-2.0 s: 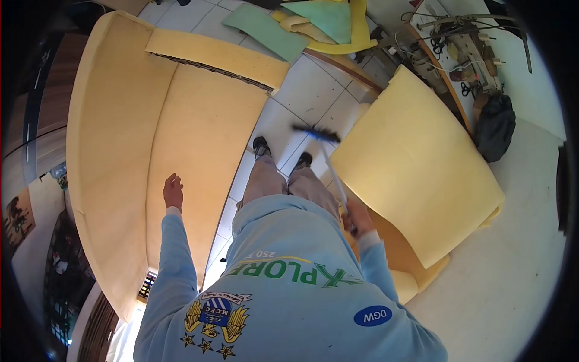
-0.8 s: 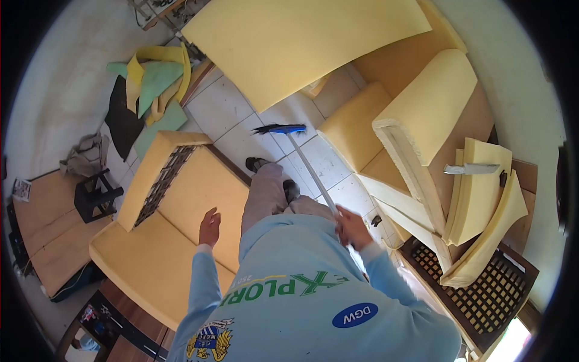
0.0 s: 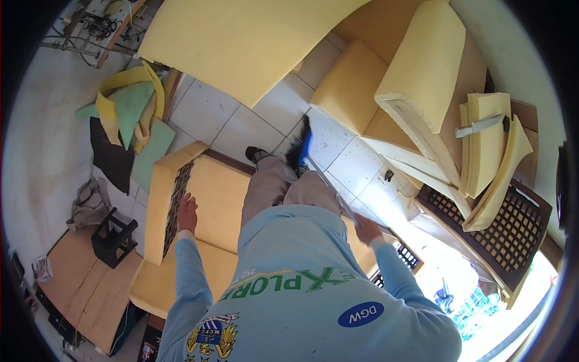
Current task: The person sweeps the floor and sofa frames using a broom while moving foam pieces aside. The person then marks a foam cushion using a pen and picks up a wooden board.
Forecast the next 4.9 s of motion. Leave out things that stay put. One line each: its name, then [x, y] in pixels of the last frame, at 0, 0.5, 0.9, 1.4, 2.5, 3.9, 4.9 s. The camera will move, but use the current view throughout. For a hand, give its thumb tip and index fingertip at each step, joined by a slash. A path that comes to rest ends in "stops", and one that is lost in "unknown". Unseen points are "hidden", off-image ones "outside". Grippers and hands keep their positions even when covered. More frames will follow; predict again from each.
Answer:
blue broom with silver handle: [326, 181] [320, 184] [212, 185] [135, 251] [260, 264] [280, 220] [239, 266]
left hand: [193, 200]/[190, 195] [214, 204]/[213, 200] [235, 183]/[232, 175] [170, 227]/[166, 212] [351, 233]/[349, 232] [330, 242]/[329, 241] [373, 207]/[375, 205]
right hand: [356, 225]/[355, 212] [374, 241]/[373, 227] [316, 226]/[309, 209] [196, 242]/[178, 227] [255, 249]/[256, 246] [299, 202]/[301, 202] [239, 249]/[231, 245]

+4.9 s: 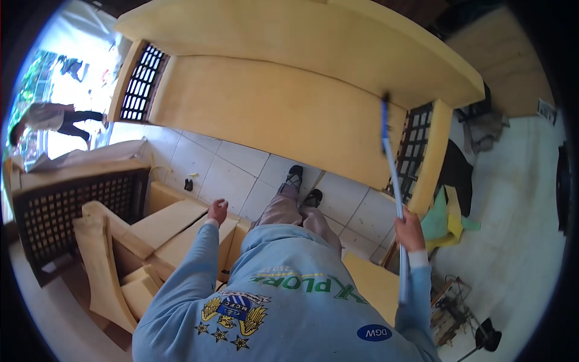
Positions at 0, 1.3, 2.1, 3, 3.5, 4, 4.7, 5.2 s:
blue broom with silver handle: [394, 176] [175, 144] [359, 246] [357, 250] [284, 237] [199, 205] [161, 178] [177, 174]
left hand: [227, 203]/[223, 201] [189, 190]/[191, 185] [228, 157]/[236, 157] [275, 133]/[279, 135] [310, 93]/[314, 94] [355, 198]/[362, 198] [312, 231]/[317, 231] [277, 239]/[281, 240]
right hand: [398, 218]/[400, 210] [187, 161]/[193, 154] [336, 246]/[333, 250] [327, 258]/[329, 258] [259, 244]/[256, 237] [185, 190]/[186, 185] [160, 164]/[163, 162] [171, 155]/[175, 151]

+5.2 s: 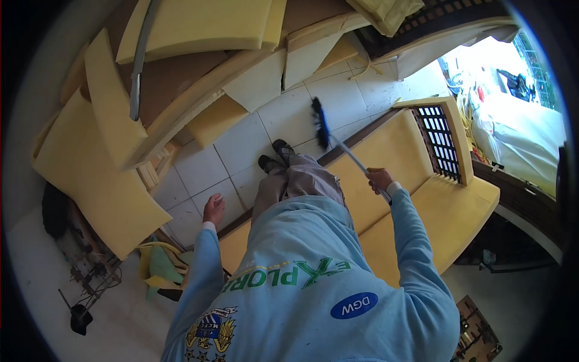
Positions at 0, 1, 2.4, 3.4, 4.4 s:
blue broom with silver handle: [348, 152] [388, 112] [436, 94] [446, 53] [459, 86]
left hand: [223, 199]/[219, 195] [227, 151]/[224, 149] [339, 31]/[341, 29] [337, 14]/[338, 14] [371, 68]/[362, 71]
right hand: [367, 173]/[366, 171] [404, 146]/[399, 143] [442, 107]/[437, 109] [467, 79]/[460, 80] [466, 98]/[462, 98]

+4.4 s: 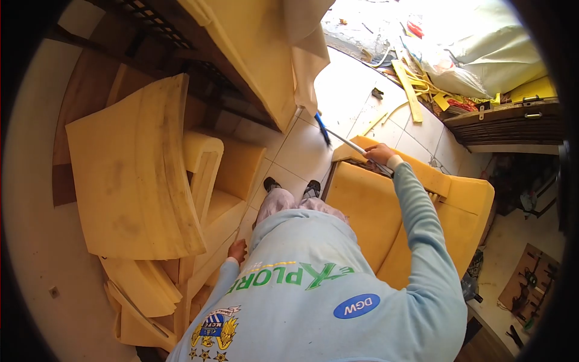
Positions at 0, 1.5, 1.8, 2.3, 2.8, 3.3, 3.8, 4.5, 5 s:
blue broom with silver handle: [348, 143] [395, 80] [363, 61] [441, 56] [449, 79] [414, 86] [475, 144] [485, 81] [491, 127]
wide flat yellow foam offcut: [407, 91] [407, 91] [407, 91] [424, 85] [420, 90] stops
left hand: [245, 238]/[245, 239] [267, 116]/[266, 119] [257, 134]/[256, 136] [327, 68]/[325, 69] [356, 31]/[351, 34] [382, 14]/[379, 16] [419, 34]/[418, 37] unknown
right hand: [365, 154]/[362, 153] [392, 101]/[395, 100] [380, 77]/[377, 79] [448, 73]/[447, 75] [438, 90]/[439, 94] [405, 85]/[403, 93] [459, 127]/[460, 138] [477, 105]/[474, 104] [484, 123]/[481, 130]

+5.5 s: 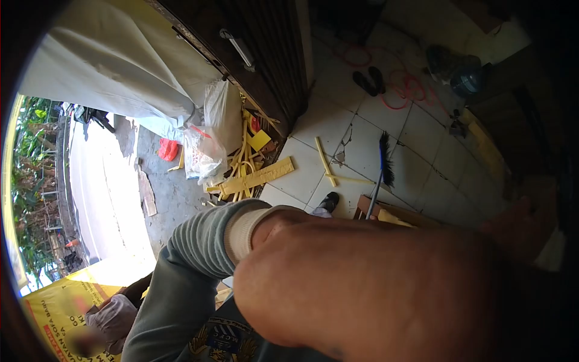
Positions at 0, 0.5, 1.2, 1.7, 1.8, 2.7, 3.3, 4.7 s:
blue broom with silver handle: [376, 188] [318, 180] [238, 213] [307, 194] [307, 192] [467, 160] [473, 162] [533, 207]
wide flat yellow foam offcut: [257, 177] [257, 177] [207, 189] [212, 185] [212, 185] hidden hidden hidden
left hand: [402, 304]/[440, 320] [323, 304]/[402, 319] [211, 250]/[208, 253] [216, 241]/[217, 243] [218, 218]/[221, 222] [329, 103]/[324, 107] [468, 79]/[462, 78] [533, 151]/[531, 149]
right hand: [357, 218]/[366, 213] [346, 223]/[346, 214] [257, 234]/[261, 227] [310, 225]/[317, 219] [306, 219]/[310, 214] [456, 174]/[455, 177] [473, 170]/[471, 172] [531, 205]/[529, 208]

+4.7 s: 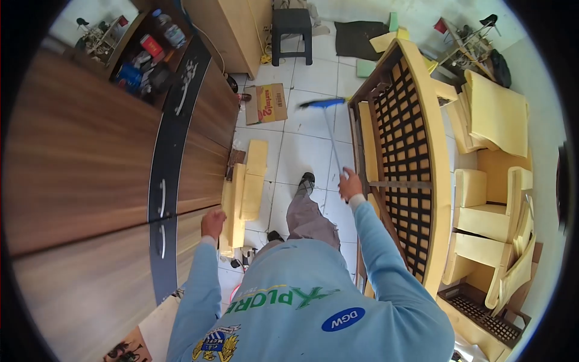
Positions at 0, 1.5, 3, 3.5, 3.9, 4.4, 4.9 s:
blue broom with silver handle: [333, 143] [315, 215] [341, 321] outside outside outside outside
thin yellow foam strip: hidden hidden [353, 332] [353, 332] [353, 332] outside outside
left hand: [223, 214]/[223, 216] [212, 216]/[212, 207] [335, 258]/[337, 257] [297, 327]/[297, 320] [339, 314]/[337, 310] [384, 329]/[384, 324] [362, 326]/[361, 320]
right hand: [341, 176]/[344, 169] [306, 253]/[312, 248] [324, 340]/[327, 333] outside outside outside outside

